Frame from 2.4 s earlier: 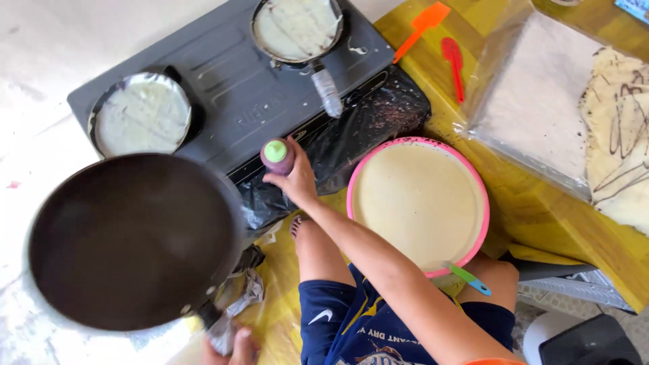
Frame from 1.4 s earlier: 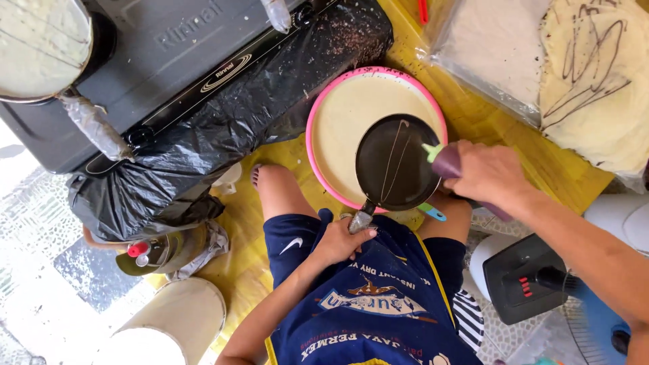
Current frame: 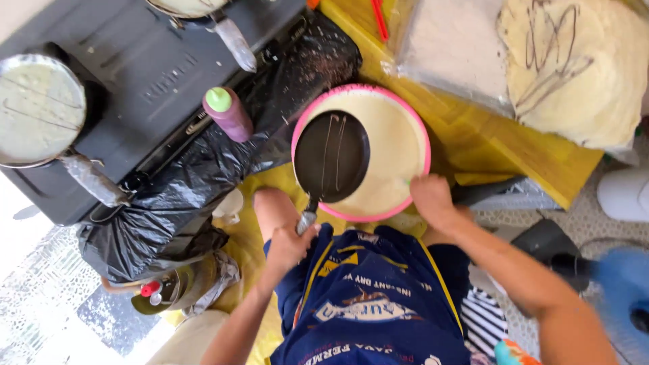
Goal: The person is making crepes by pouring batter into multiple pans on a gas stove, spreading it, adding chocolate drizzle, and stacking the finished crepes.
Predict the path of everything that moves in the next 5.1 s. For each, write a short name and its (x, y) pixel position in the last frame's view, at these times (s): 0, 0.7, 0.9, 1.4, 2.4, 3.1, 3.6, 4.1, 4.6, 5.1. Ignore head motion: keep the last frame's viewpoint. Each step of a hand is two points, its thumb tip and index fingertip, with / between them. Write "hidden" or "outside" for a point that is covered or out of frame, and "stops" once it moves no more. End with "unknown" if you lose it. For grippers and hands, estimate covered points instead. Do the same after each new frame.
small black frying pan with wrapped handle: (332, 156) (345, 137) (345, 130) (338, 132) (390, 148) (399, 145) (348, 123) (349, 123) (323, 122) (326, 122)
ladle with green handle: (408, 182) (420, 155) (408, 148) (410, 130) (446, 144) (443, 133) (419, 194) (400, 211) (406, 212) (406, 212)
left hand: (318, 225)/(305, 239) (327, 188)/(318, 203) (329, 180)/(321, 196) (333, 199)/(338, 213) (359, 213)/(348, 224) (369, 222)/(361, 227) (312, 194)/(287, 195) (317, 195)/(294, 196) (322, 203)/(308, 212) (324, 206)/(317, 215)
right hand: (419, 189)/(419, 191) (463, 184)/(463, 165) (455, 179)/(449, 158) (461, 168)/(452, 147) (482, 189)/(490, 168) (487, 186)/(492, 160) (448, 226)/(450, 211) (417, 226)/(414, 216) (370, 241)/(375, 217) (354, 262)/(342, 229)

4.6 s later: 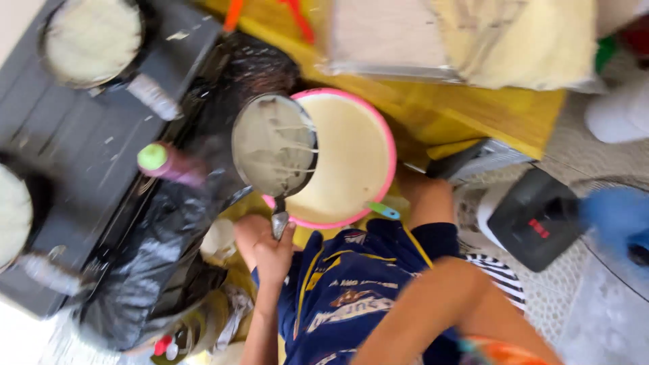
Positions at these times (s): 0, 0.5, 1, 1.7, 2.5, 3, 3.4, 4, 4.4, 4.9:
small black frying pan with wrapped handle: (275, 145) (271, 146) (258, 169) (80, 32) (151, 92) stops
small black frying pan with wrapped handle: (93, 39) (93, 39) (93, 39) outside outside outside (18, 280) (267, 189) (319, 175) (244, 180)
squeeze bottle of chocolate with green cap: (170, 164) (170, 164) (170, 164) (170, 164) (170, 164) (170, 164) (170, 164) (334, 199) (371, 178) (318, 178)
left hand: (294, 224)/(284, 236) (292, 230)/(289, 240) (286, 225)/(281, 241) (155, 72)/(172, 86) (258, 190)/(287, 197) (352, 158)/(326, 130) (188, 305)/(187, 314) (300, 261)/(297, 277) (337, 246)/(332, 257) (285, 254)/(282, 278)
right hand: (337, 258)/(338, 231) (314, 291)/(296, 261) (198, 112)/(198, 108) (326, 75)/(298, 70) (514, 76)/(525, 38) (376, 104)/(367, 119) (195, 193)/(197, 142) (319, 226)/(317, 184) (370, 205)/(373, 170) (303, 198)/(304, 160)

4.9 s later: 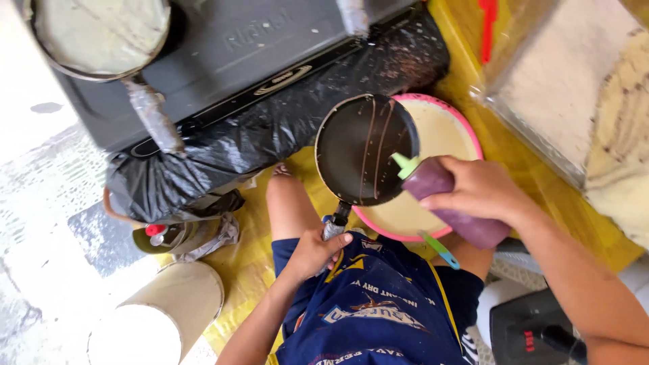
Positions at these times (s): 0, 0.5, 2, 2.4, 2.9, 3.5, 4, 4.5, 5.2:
small black frying pan with wrapped handle: (367, 150) (350, 138) (392, 163) (411, 154) (417, 153) (423, 138) (463, 184) (471, 190) (472, 191)
squeeze bottle of chocolate with green cap: (451, 199) (410, 163) (297, 95) stops
ladle with green handle: (438, 248) (438, 248) (455, 204) (492, 207) (470, 187) (492, 182) (493, 192) (515, 194) (495, 188)
left hand: (351, 236)/(335, 254) (344, 227)/(331, 239) (348, 225)/(329, 239) (355, 205)/(328, 206) (374, 195)/(365, 211) (391, 214)/(388, 224) (420, 214)/(405, 228) (408, 242)/(394, 250) (403, 243)/(390, 252)
right hand: (422, 205)/(432, 169) (383, 176)/(397, 144) (474, 221)/(471, 220) (526, 239)/(525, 225) (508, 237)/(507, 215) (535, 244)/(535, 223) (516, 251)/(530, 230) (527, 257)/(546, 240) (516, 252)/(534, 238)

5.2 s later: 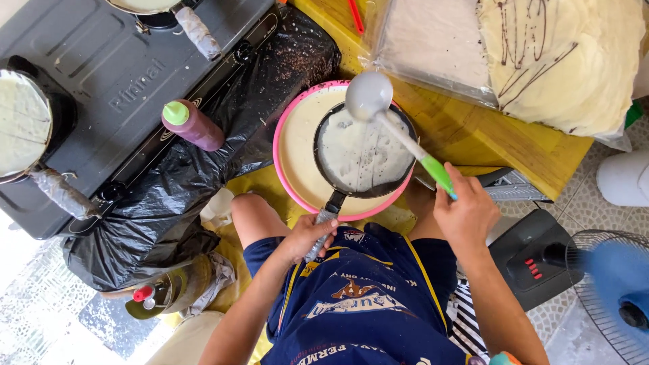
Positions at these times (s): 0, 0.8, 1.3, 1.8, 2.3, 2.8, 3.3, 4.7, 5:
small black frying pan with wrapped handle: (365, 148) (335, 144) (330, 134) (293, 107) (1, 127) (13, 133) stops
small black frying pan with wrapped handle: (20, 124) (20, 124) (20, 124) (20, 124) (173, 8) (474, 57) (542, 29) (285, 171) (336, 165)
squeeze bottle of chocolate with green cap: (194, 125) (194, 125) (194, 125) (194, 125) (194, 125) (194, 125) (194, 125) (320, 193) (376, 201)
ladle with green handle: (404, 138) (396, 194) (387, 206) (394, 208) (399, 209) stops
left hand: (338, 219)/(333, 232) (279, 201)/(280, 205) (292, 199)/(290, 203) (250, 185)/(254, 191) (69, 174)/(94, 183) unknown
right hand: (443, 188)/(447, 169) (416, 215)/(407, 198) (374, 213)/(376, 203) (16, 185)/(24, 194) (252, 125)/(222, 113) (475, 151)/(469, 160) (545, 116)/(570, 82) (308, 219)/(300, 176) (362, 220)/(360, 182)

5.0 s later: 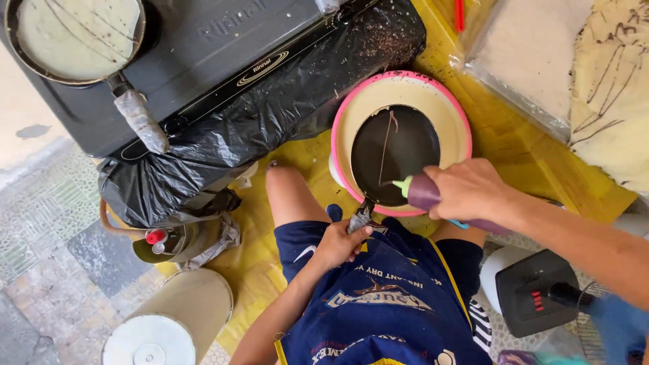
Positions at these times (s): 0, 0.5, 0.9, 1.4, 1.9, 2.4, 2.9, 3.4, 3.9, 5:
small black frying pan with wrapped handle: (396, 155) (328, 118) (129, 120) (370, 100) (511, 255) (502, 321) (410, 117) (340, 121) (365, 148) (387, 118)
squeeze bottle of chocolate with green cap: (448, 201) (443, 104) (303, 59) (292, 66) stops
ladle with green handle: (458, 223) (458, 223) (458, 223) (458, 223) (458, 223) (458, 223) (458, 223) (458, 223) (434, 187) (463, 151)
red spatula: (459, 15) (459, 15) (459, 15) outside (518, 251) (510, 330) (508, 159) (446, 21) stops
left hand: (370, 229)/(361, 238) (327, 217)/(326, 225) (250, 217)/(262, 238) (359, 178)/(353, 193) (472, 274)/(454, 276) (477, 327)/(456, 320) (399, 213)/(386, 228) (347, 208)/(341, 223) (350, 222)/(338, 243) (366, 171)/(359, 190)
right hand: (429, 215)/(430, 178) (421, 113)/(445, 67) (287, 88)/(315, 35) (447, 7)/outside (522, 278)/(527, 264) (516, 354)/(512, 346) (525, 190)/(519, 185) (460, 60)/(467, 46) (446, 193)/(446, 196) (497, 199)/(509, 182)

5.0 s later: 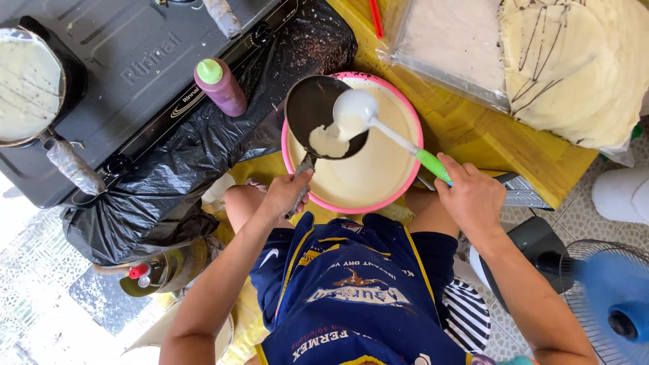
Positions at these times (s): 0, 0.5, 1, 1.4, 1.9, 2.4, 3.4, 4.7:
small black frying pan with wrapped handle: (221, 16) (221, 16) (221, 16) (221, 16) (221, 16) (221, 16) (221, 16) (563, 32)
small black frying pan with wrapped handle: (327, 118) (342, 114) (379, 139) (388, 134) (369, 141) (354, 136) (322, 120) outside
ladle with green handle: (396, 137) (403, 140) (407, 147) (427, 136) (434, 144) (404, 183) (400, 205) (400, 205)
left hand: (311, 172)/(308, 192) (337, 191)/(339, 203) (353, 186)/(346, 206) (352, 201)/(347, 214) (336, 200)/(325, 211) (294, 187)/(286, 193) (317, 192)/(305, 200) (291, 121)/(335, 134)
right hand: (436, 178)/(441, 159) (444, 181)/(451, 163) (440, 191)/(449, 172) (452, 187)/(464, 169) (455, 188)/(468, 174) (427, 209)/(424, 192) (284, 32)/(289, 18) (564, 132)/(596, 96)

